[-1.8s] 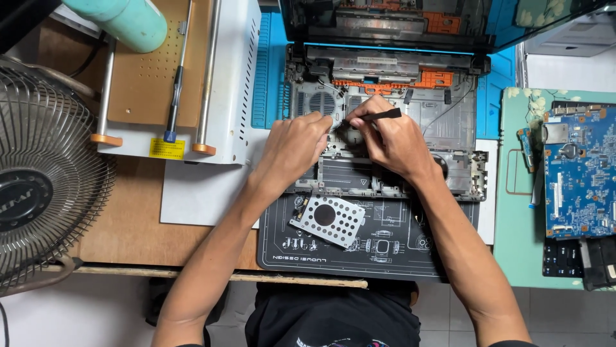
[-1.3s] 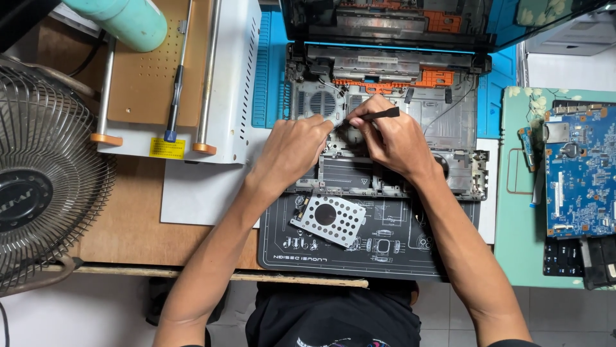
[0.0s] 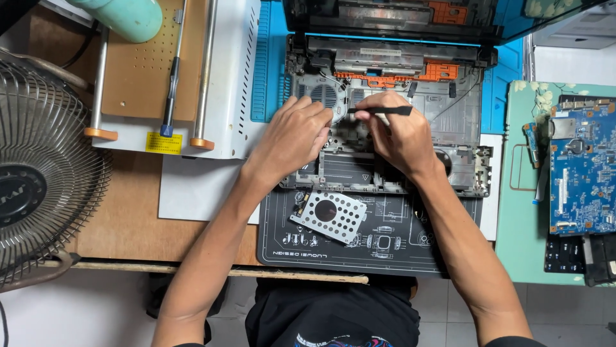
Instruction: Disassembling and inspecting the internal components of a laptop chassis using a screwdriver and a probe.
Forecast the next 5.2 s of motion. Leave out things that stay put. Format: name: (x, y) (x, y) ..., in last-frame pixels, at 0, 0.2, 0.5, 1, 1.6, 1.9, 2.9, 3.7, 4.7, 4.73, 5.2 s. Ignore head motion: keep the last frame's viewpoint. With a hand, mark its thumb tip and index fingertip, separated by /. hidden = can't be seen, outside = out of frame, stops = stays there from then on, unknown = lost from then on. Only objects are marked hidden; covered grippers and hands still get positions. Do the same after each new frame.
black tweezers: (377, 111) (380, 105) (370, 111) (362, 115) (365, 120) (361, 121) (359, 121) (360, 120) (351, 148) (350, 147) (353, 142)
thin white cable: (337, 118) (337, 119) (336, 120) (333, 124) (329, 127) (329, 127) (336, 126) (331, 134) (337, 140) (337, 140) (335, 135)
left hand: (325, 128)/(322, 132) (324, 128)/(321, 133) (324, 127)/(321, 133) (322, 125)/(318, 135) (319, 128)/(315, 134) (321, 129)/(316, 135) (317, 132)/(324, 134) (328, 141)/(337, 129) (334, 113)/(333, 105) (334, 113)/(333, 105) (333, 107)/(333, 98)
right hand: (360, 111)/(358, 110) (363, 108)/(363, 108) (357, 113)/(359, 111) (348, 115)/(350, 115) (347, 121)/(349, 121) (344, 122)/(345, 120) (341, 123)/(342, 122) (344, 124)/(347, 122) (342, 145)/(350, 141) (342, 147)/(349, 142) (343, 143)/(349, 137)

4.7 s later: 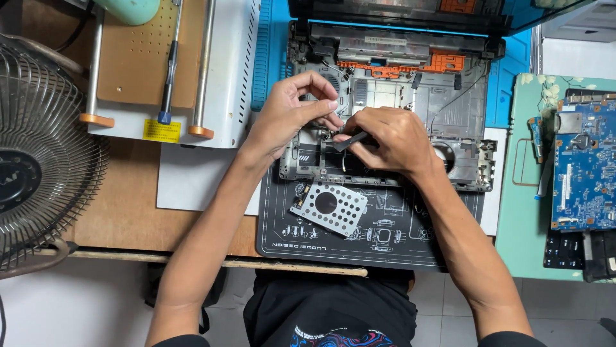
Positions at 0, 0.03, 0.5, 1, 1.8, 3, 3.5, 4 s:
black tweezers: (354, 140) (354, 139) (357, 134) (356, 131) (362, 130) (361, 139) (359, 129) (355, 124)
thin white cable: (341, 131) (340, 131) (339, 126) (340, 124) (342, 114) (344, 113) (344, 107) (338, 105)
left hand: (338, 104)/(338, 95) (339, 103)/(338, 95) (337, 97)/(338, 88) (335, 97)/(338, 90) (343, 101)/(347, 71) (347, 108)/(350, 85) (344, 102)/(347, 86) (339, 93)/(344, 89)
right hand: (345, 137)/(354, 133) (345, 139)/(353, 134) (346, 134)/(352, 129) (350, 139)/(349, 132) (349, 119)/(349, 115) (352, 117)/(354, 112) (347, 113)/(355, 108) (338, 109)/(348, 107)

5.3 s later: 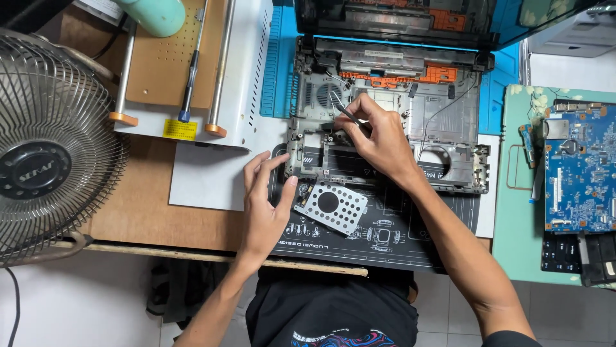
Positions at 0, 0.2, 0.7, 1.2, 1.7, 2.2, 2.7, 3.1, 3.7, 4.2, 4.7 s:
black tweezers: (350, 115) (349, 117) (350, 118) (354, 114) (350, 96) (348, 87) (349, 86) (350, 87) (350, 86) (349, 87) (347, 96)
left hand: (291, 177)/(287, 155) (289, 175)/(284, 152) (297, 178)/(294, 154) (271, 162)/(282, 147) (299, 164)/(309, 148) (320, 155)/(319, 131) (321, 139)/(327, 131) (321, 135)/(330, 129) (317, 133)/(325, 128) (317, 140)/(324, 142) (334, 132)/(324, 126)
right hand: (338, 121)/(343, 120) (338, 124)/(343, 123) (343, 125)/(345, 123) (345, 123)/(346, 126) (348, 114)/(349, 120) (346, 103)/(345, 112) (345, 100)/(343, 111) (347, 100)/(346, 110) (343, 98)/(343, 103) (339, 100)/(343, 98) (340, 108)/(344, 111)

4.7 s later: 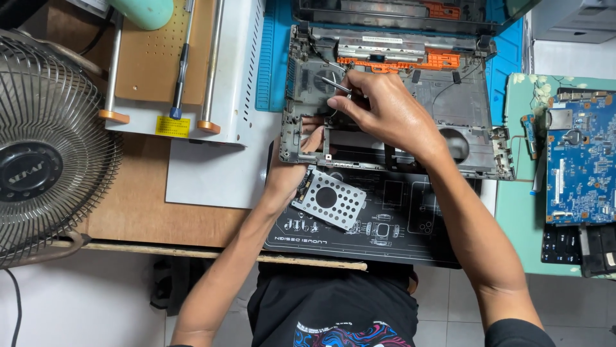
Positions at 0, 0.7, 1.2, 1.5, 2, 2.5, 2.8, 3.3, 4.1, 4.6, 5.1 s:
black tweezers: (345, 89) (345, 91) (356, 68) (354, 60) (353, 62) (349, 80) (361, 96) (375, 96) (380, 94) (381, 93) (385, 94)
left hand: (331, 126)/(322, 120) (320, 130)/(324, 127) (298, 164)/(306, 158) (291, 174)/(291, 176) (278, 173)/(277, 177) (300, 172)/(284, 147) (296, 177)/(281, 146) (306, 167)/(285, 138) (320, 125)/(324, 117) (320, 126)/(320, 121) (326, 118)/(319, 119)
right hand: (337, 102)/(341, 105) (335, 107)/(337, 102) (337, 76)/(352, 70) (337, 72)/(354, 66) (337, 73)/(353, 68) (341, 91)/(350, 88) (353, 99)/(354, 93) (369, 95)/(368, 88) (378, 92)/(375, 86) (380, 92)/(379, 86) (382, 90)/(384, 88)

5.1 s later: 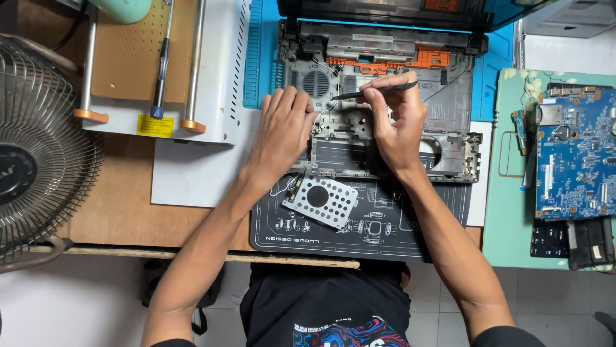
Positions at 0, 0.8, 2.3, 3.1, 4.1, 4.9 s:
black tweezers: (374, 92) (361, 105) (349, 111) (359, 109) (350, 109) (350, 111)
right hand: (371, 88)/(373, 86) (353, 104)/(359, 101) (341, 111)/(345, 110) (349, 110)/(353, 111) (343, 111)/(343, 110) (341, 112)/(341, 111)

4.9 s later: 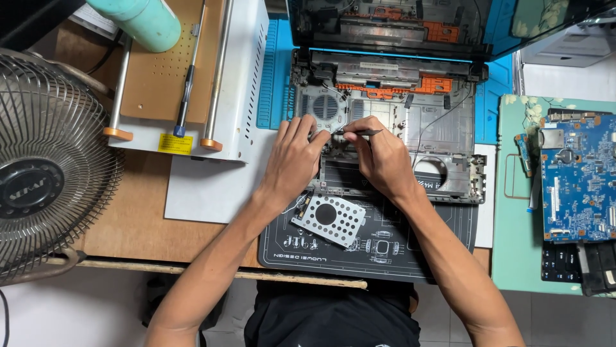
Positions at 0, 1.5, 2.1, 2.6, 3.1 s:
left hand: (317, 138)/(321, 147) (317, 138)/(322, 146) (315, 138)/(321, 146) (317, 144)/(333, 145) (317, 148)/(335, 140)

